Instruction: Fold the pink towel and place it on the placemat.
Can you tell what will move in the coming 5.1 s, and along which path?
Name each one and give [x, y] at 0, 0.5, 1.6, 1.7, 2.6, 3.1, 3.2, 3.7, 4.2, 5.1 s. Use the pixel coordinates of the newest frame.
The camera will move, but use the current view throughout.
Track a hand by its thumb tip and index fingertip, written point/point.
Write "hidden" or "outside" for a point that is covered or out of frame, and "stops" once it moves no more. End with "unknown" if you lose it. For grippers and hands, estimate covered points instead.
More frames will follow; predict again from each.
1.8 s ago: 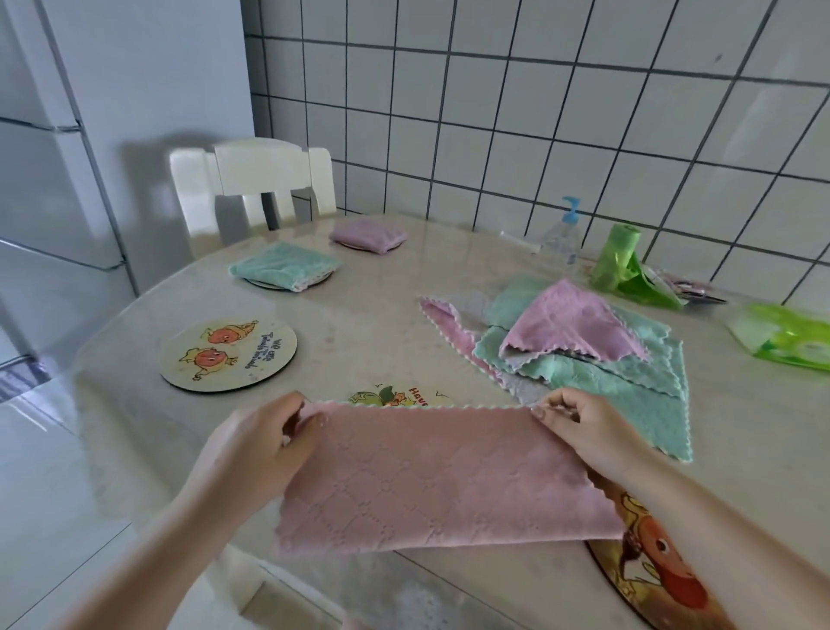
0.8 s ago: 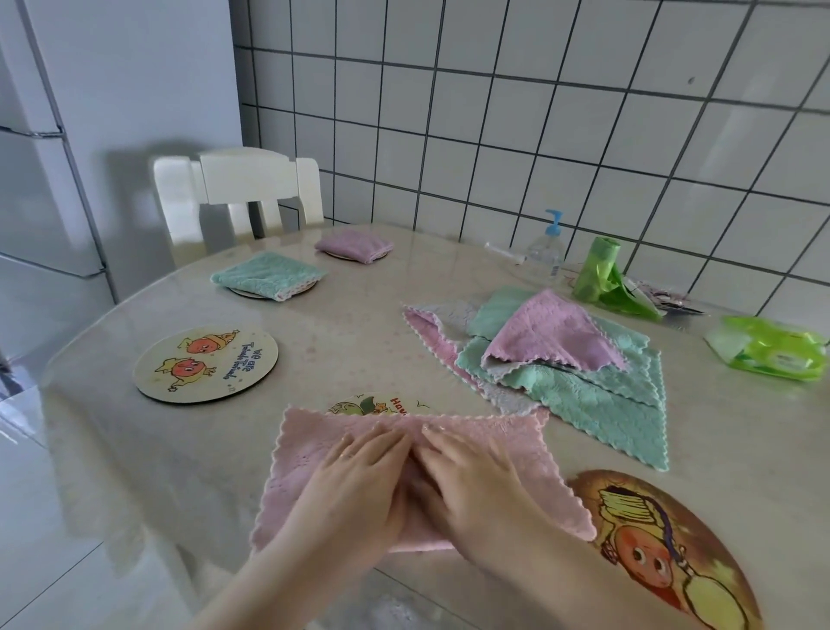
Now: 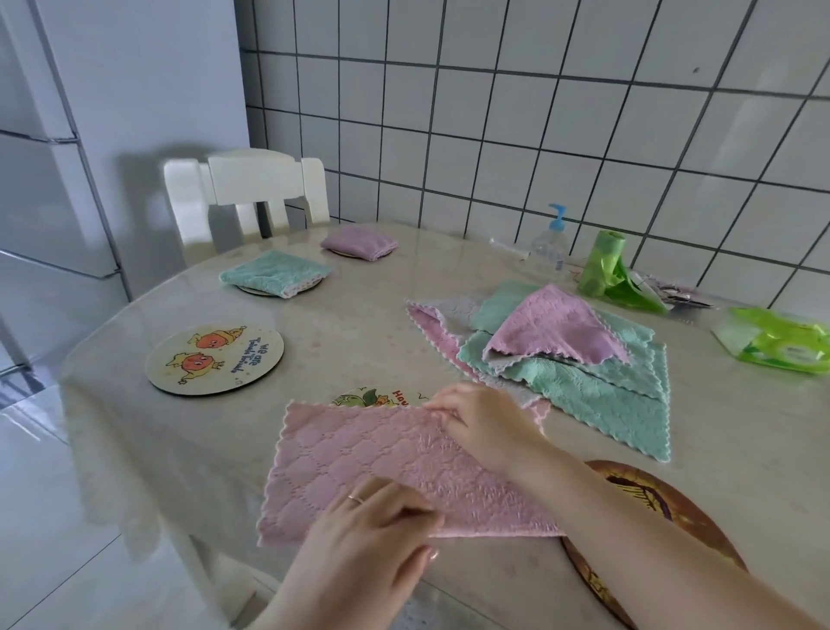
pink and mint towel: [415, 465] [424, 468] [401, 461] [401, 465] [402, 491] [398, 398] [402, 404] [399, 411] [399, 408] [393, 411]
left hand: [436, 560]/[448, 539] [422, 528]/[431, 537] [341, 438]/[342, 373] [332, 439]/[338, 373] [335, 543]/[368, 522] [357, 389]/[323, 319] [359, 391]/[330, 326] [349, 392]/[354, 362] [338, 372]/[315, 330] [331, 407]/[338, 376]
right hand: [437, 411]/[419, 402] [414, 410]/[415, 409] [438, 428]/[427, 384] [442, 425]/[432, 377] [471, 553]/[428, 514] [434, 386]/[438, 395] [433, 391]/[440, 377] [418, 403]/[418, 374] [429, 390]/[433, 355] [429, 413]/[424, 379]

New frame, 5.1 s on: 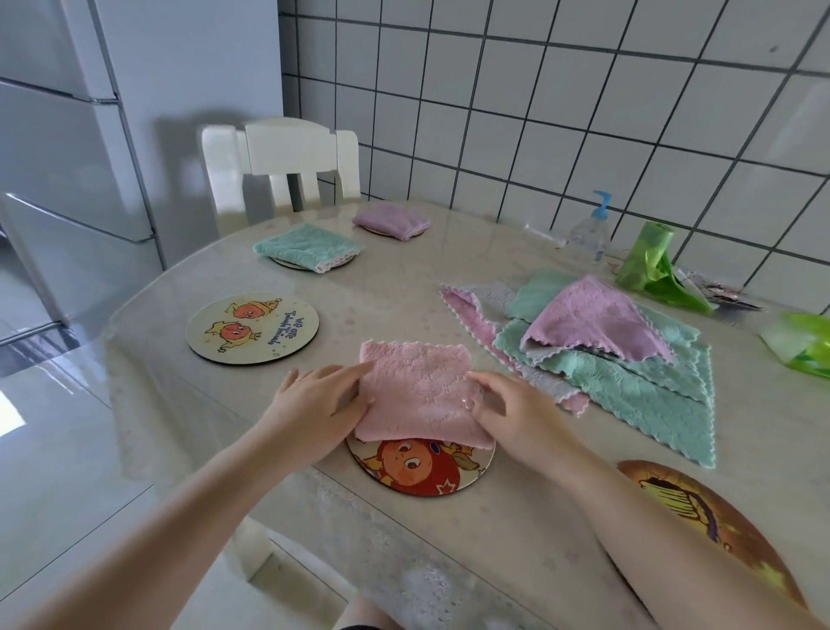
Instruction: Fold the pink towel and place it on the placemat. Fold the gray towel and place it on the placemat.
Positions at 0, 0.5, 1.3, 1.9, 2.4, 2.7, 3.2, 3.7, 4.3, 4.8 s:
pink and mint towel: [419, 394] [388, 350] [244, 310] [263, 311] [254, 316] stops
gray and lilac towel: [595, 320] [595, 320] [595, 320] [595, 320] [595, 320] [595, 320] [589, 323] [578, 311] [593, 264] [534, 288]
left hand: [370, 387]/[377, 356] [338, 356]/[357, 319] [212, 300]/[242, 287] [262, 325]/[271, 294] [337, 299]/[350, 291] [471, 324]/[480, 322] [564, 348]/[558, 343] [529, 285]/[556, 273] [548, 104]/[559, 78] [460, 128]/[467, 128]
right hand: [467, 400]/[463, 366] [441, 372]/[435, 328] [287, 340]/[291, 313] [262, 355]/[284, 317] [349, 329]/[358, 302] [526, 355]/[528, 332] [626, 384]/[614, 368] [670, 323]/[656, 305] outside [728, 166]/[730, 188]

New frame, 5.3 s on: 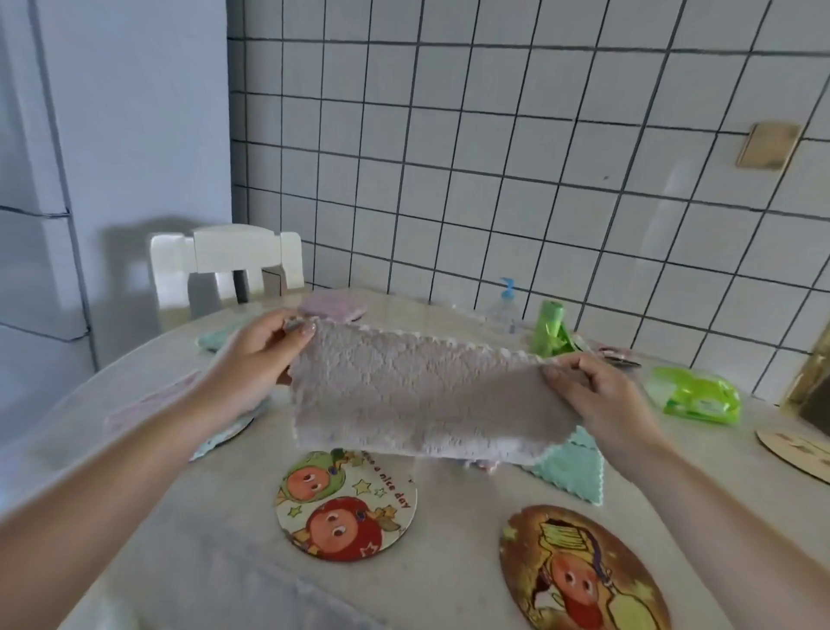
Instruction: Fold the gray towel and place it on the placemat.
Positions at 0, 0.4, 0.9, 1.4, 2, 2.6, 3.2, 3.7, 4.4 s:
gray and lilac towel: [428, 392] [413, 528] [413, 518] [412, 518] [410, 509] [416, 508] [416, 513] [430, 484] [379, 523]
left hand: [318, 333]/[326, 342] [285, 496]/[284, 521] [319, 443]/[299, 457] [324, 444]/[311, 449] [390, 473]/[398, 457] [349, 509]/[355, 456] [409, 552]/[419, 556] [390, 511]/[402, 511] [337, 490]/[334, 432]
right hand: [540, 367]/[537, 379] [510, 535]/[508, 541] [493, 476]/[497, 480] [492, 469]/[495, 471] [420, 482]/[417, 448] [480, 529]/[483, 482] [416, 465]/[417, 462] [437, 425]/[438, 419] [414, 484]/[400, 435]

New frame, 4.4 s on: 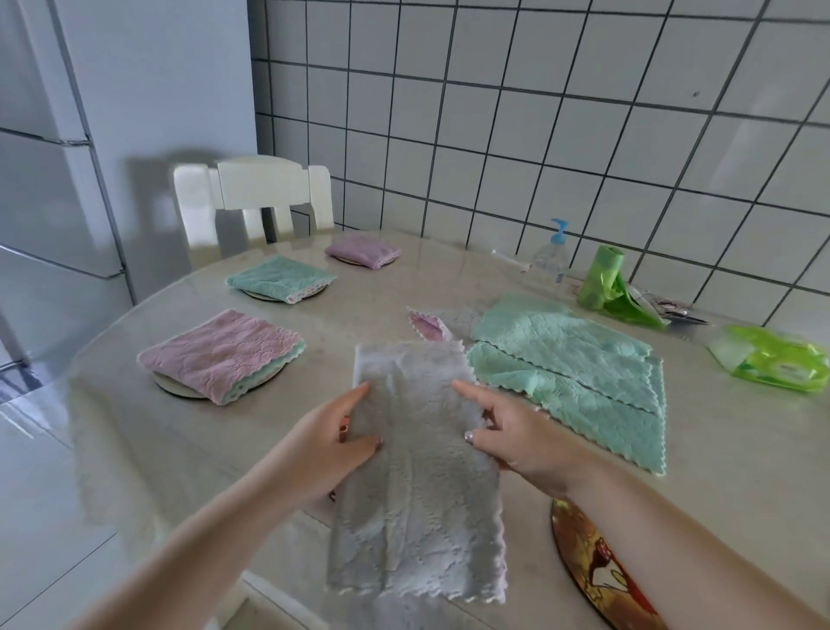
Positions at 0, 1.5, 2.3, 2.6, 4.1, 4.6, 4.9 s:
gray and lilac towel: [418, 465] [416, 473] [415, 445] [410, 447] [401, 422] [384, 438] [389, 443]
left hand: [379, 436]/[374, 375] [360, 479]/[373, 457] [384, 412]/[380, 374] [358, 403]/[356, 356] [355, 405]/[384, 377] [342, 415]/[373, 394] [349, 408]/[378, 375]
right hand: [462, 435]/[446, 381] [484, 490]/[472, 498] [468, 438]/[451, 403] [467, 424]/[465, 377] [461, 448]/[454, 416] [437, 474]/[429, 443] [438, 449]/[434, 419]

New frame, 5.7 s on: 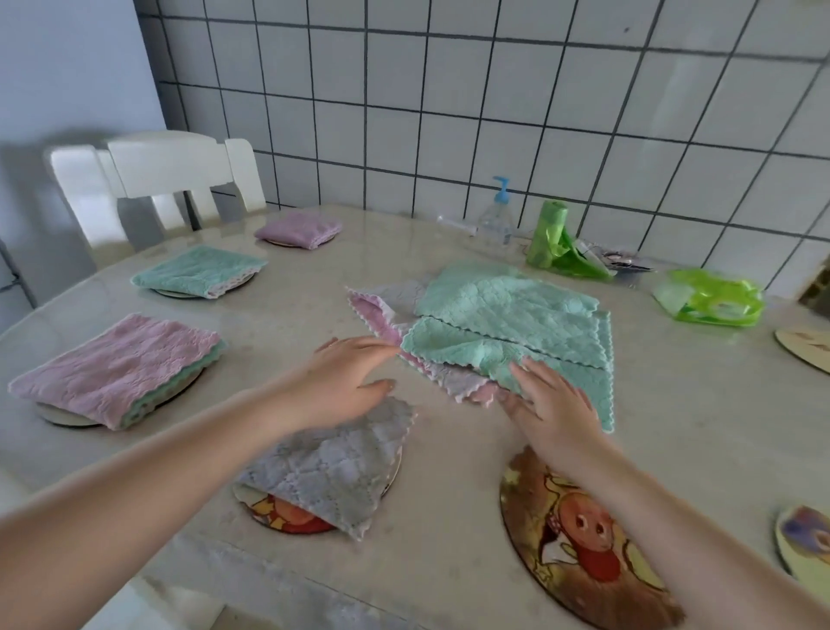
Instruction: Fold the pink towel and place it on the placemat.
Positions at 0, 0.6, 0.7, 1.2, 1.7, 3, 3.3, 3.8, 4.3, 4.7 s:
pink and mint towel: [512, 309] [520, 302] [520, 298] [538, 237] [576, 270] [642, 601] [622, 561] [608, 533] [603, 534] [616, 535]
left hand: [396, 377]/[405, 337] [453, 330]/[453, 317] [451, 323]/[448, 310] [448, 194]/[468, 188] [450, 93]/[451, 66] [453, 483]/[456, 493] [471, 441]/[488, 393] [476, 417]/[488, 368] [492, 427]/[503, 377] [595, 538]/[578, 484]
right hand: [496, 389]/[508, 356] [541, 365]/[555, 347] [547, 361]/[561, 346] [640, 241]/[633, 211] [790, 109]/[800, 89] [824, 594]/[788, 601] [772, 528]/[772, 543] [735, 496]/[742, 511] [741, 493]/[736, 461] [639, 562]/[602, 482]

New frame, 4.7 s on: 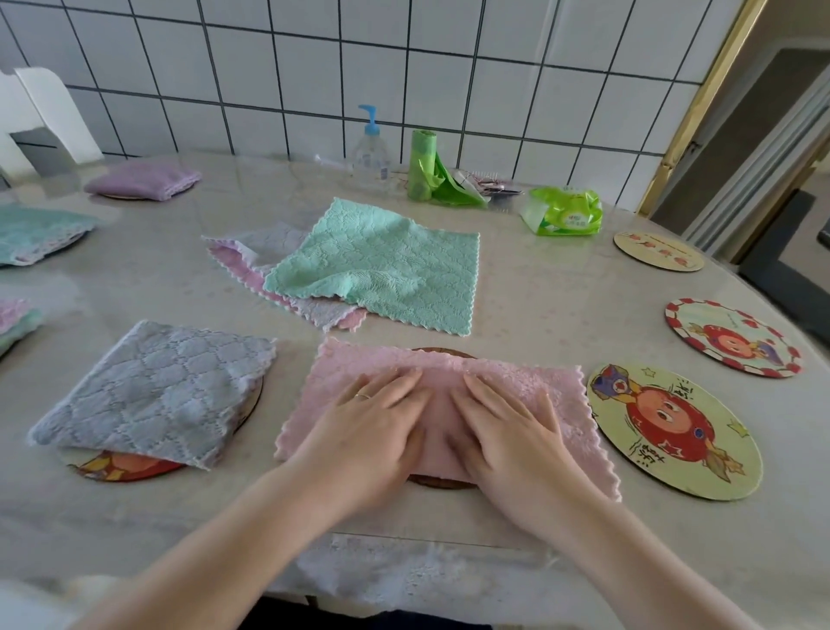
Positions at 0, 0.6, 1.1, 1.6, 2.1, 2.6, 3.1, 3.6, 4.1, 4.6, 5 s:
pink and mint towel: [444, 413] [449, 419] [445, 418] [450, 402] [433, 448] [433, 460] [431, 466] [426, 457] [428, 407] [427, 418] [429, 415]
left hand: [426, 420]/[429, 383] [365, 433]/[367, 399] [440, 476]/[451, 470] [419, 458]/[431, 456] [383, 446]/[379, 388] [391, 428]/[390, 340] [336, 558]/[389, 481] [350, 509]/[382, 494] [376, 375]/[352, 292] [375, 377]/[378, 337] [377, 381]/[375, 331]
right hand: [459, 429]/[447, 377] [534, 450]/[535, 398] [451, 360]/[444, 357] [456, 339]/[464, 342] [484, 391]/[441, 333] [478, 414]/[463, 350] [525, 510]/[470, 468] [501, 492]/[480, 494] [490, 394]/[488, 353] [492, 403]/[452, 370] [481, 395]/[473, 352]

